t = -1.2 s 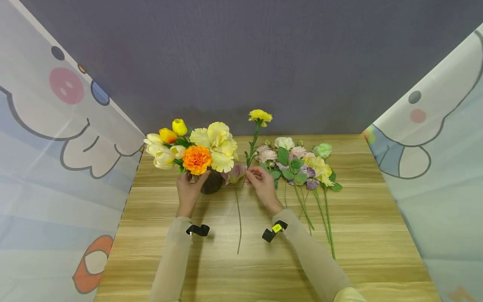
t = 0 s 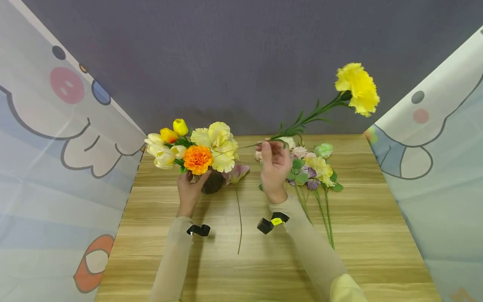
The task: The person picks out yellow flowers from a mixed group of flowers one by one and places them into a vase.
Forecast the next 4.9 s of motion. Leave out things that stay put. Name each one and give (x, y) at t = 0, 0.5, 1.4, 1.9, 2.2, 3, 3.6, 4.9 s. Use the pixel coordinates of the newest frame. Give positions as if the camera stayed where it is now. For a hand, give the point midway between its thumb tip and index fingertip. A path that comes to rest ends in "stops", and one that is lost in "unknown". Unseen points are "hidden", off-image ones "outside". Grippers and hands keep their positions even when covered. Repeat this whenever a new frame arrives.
yellow carnation: (332, 105) (270, 111) (250, 145) (249, 135) (244, 143) (234, 136) stops
right hand: (265, 144) (234, 149) (210, 162) (224, 152) (220, 159) (260, 174) (290, 184) (312, 194)

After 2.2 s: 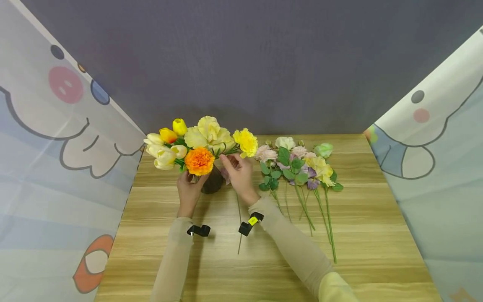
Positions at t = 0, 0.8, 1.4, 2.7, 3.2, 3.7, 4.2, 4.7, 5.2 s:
yellow carnation: (244, 143) (234, 135) stops
pale yellow poppy: (321, 169) (321, 169) (321, 169) (321, 169) (321, 170) (335, 154) (334, 143) (294, 146) (251, 155)
right hand: (220, 159) (260, 174) (290, 184) (312, 194) (310, 193) (317, 180) (299, 166) (256, 157) (216, 162)

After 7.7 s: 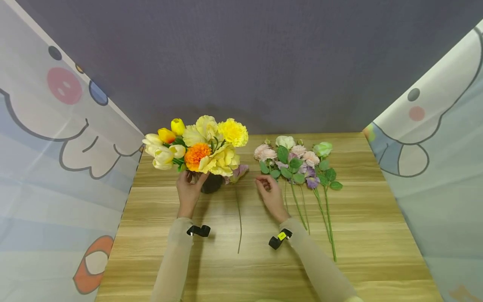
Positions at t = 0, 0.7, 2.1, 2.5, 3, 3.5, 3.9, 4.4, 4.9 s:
cream rose with pink center: (285, 145) (285, 145) (352, 135) (347, 149) (316, 146) (245, 152) (255, 166) (253, 155) (213, 154)
right hand: (256, 181) (286, 184) (296, 167) (272, 160) (237, 158) (210, 171) (213, 173) (223, 162) (206, 162)

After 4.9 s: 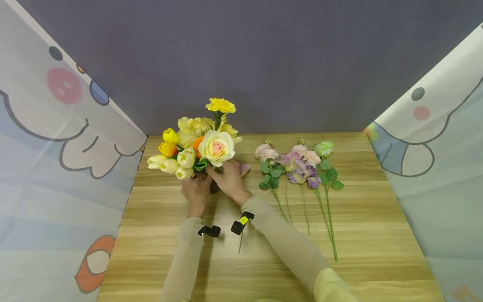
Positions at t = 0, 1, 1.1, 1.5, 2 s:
cream rose with pink center: (217, 148) (218, 149) (204, 150) stops
dark vase with flowers: (214, 185) (217, 181) (216, 181) (212, 177) (209, 172)
right hand: (206, 161) (226, 174) (228, 177) (242, 186) (261, 197)

